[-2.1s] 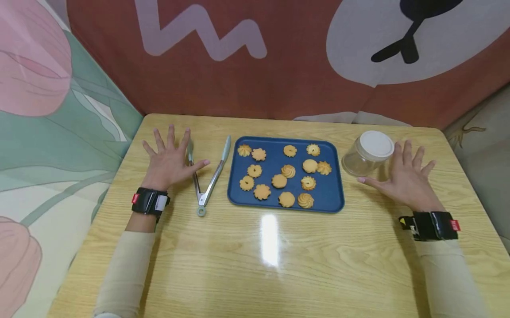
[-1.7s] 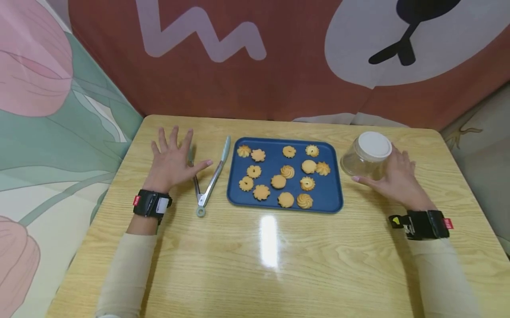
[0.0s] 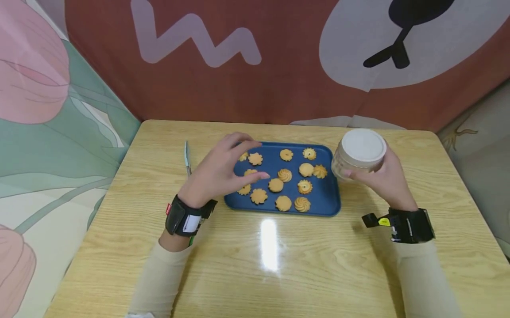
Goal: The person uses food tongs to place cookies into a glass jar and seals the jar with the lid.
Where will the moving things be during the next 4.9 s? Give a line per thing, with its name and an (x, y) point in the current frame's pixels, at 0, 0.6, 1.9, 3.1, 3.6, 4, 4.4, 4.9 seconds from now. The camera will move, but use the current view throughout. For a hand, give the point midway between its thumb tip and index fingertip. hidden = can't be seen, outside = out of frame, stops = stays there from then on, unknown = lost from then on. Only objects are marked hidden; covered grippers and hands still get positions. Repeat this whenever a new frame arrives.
clear glass jar: (355, 159) (308, 194) (293, 191) (294, 192) (310, 201) (306, 200) (302, 200) (306, 197)
white jar lid: (363, 146) (304, 188) (291, 181) (289, 184) (297, 198) (293, 197) (290, 196) (294, 193)
left hand: (266, 163) (310, 200) (307, 180) (304, 177) (307, 201) (301, 199) (295, 188) (302, 203)
right hand: (356, 156) (304, 193) (292, 185) (292, 187) (298, 201) (293, 203) (297, 199) (298, 196)

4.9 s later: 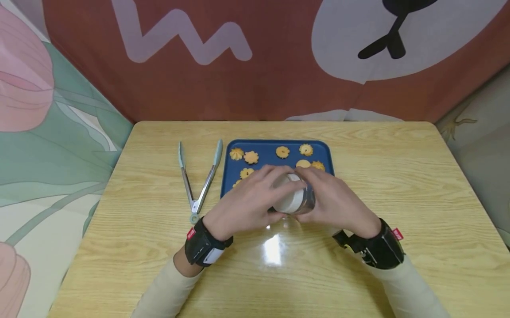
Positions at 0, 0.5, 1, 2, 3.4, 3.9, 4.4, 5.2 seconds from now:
clear glass jar: (302, 196) (303, 195) (308, 181) (351, 154) (357, 156) stops
white jar lid: (289, 193) (286, 194) (274, 181) (289, 228) (292, 236) stops
left hand: (298, 203) (300, 194) (285, 184) (303, 230) (304, 237) (249, 174) (202, 180) (195, 167)
right hand: (294, 195) (294, 196) (303, 184) (351, 147) (358, 151) stops

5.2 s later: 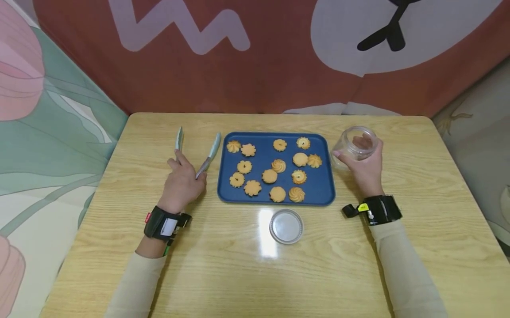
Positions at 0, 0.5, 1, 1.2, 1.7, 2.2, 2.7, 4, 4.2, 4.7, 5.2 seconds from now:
metal tongs with light blue tips: (194, 168) (197, 151) (217, 169) (217, 170) (224, 182) (233, 187) (233, 185) (255, 171) (261, 166) (282, 160) (298, 153)
plain round cookie: (269, 176) (269, 176) (269, 176) (269, 176) (269, 176) (269, 176) (269, 175) (295, 159) (301, 153) (321, 148) (340, 145)
left hand: (191, 160) (200, 146) (225, 165) (222, 171) (229, 185) (241, 188) (241, 185) (264, 171) (268, 168) (286, 160) (305, 154)

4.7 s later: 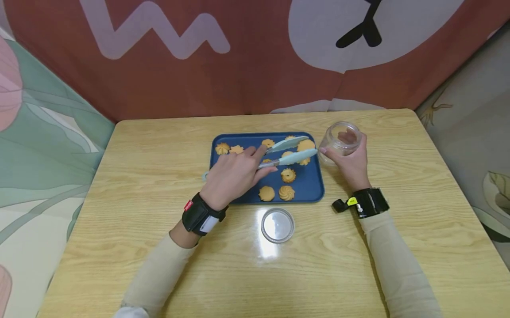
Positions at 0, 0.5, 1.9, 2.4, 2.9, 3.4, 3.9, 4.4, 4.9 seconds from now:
metal tongs with light blue tips: (266, 159) (281, 152) (302, 140) (286, 141) (266, 161) (261, 165) (258, 167) (260, 165) (261, 163)
plain round cookie: (306, 146) (324, 141) (334, 150) stops
left hand: (272, 160) (290, 152) (308, 139) (294, 141) (273, 160) (268, 167) stops

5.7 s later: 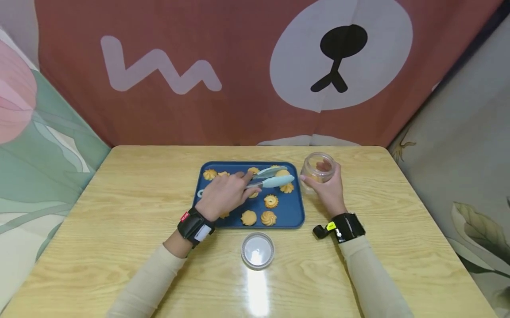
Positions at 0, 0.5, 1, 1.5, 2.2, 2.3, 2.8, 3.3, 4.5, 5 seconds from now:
metal tongs with light blue tips: (250, 182) (259, 172) (272, 164) (282, 164) (285, 165) (285, 165) (285, 164) (276, 160) (255, 182) (256, 187)
plain round cookie: (283, 174) (293, 162) (307, 155) (316, 157) (317, 159) (317, 158) (314, 176) hidden hidden hidden
left hand: (257, 185) (268, 172) (280, 165) (290, 165) (292, 167) (293, 167) (292, 166) (283, 163) (263, 188) (265, 192)

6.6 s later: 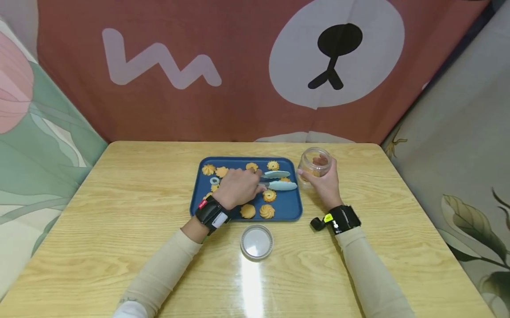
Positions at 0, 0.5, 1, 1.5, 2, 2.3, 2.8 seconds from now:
metal tongs with light blue tips: (257, 181) (256, 179) (258, 175) (258, 168) (258, 164) (265, 159) (282, 157)
ridged swirl cookie: (284, 180) (284, 177) (287, 171) (291, 160) (293, 157) (301, 151) (317, 151)
left hand: (264, 182) (264, 181) (266, 178) (265, 167) (266, 163) (273, 159) (288, 159)

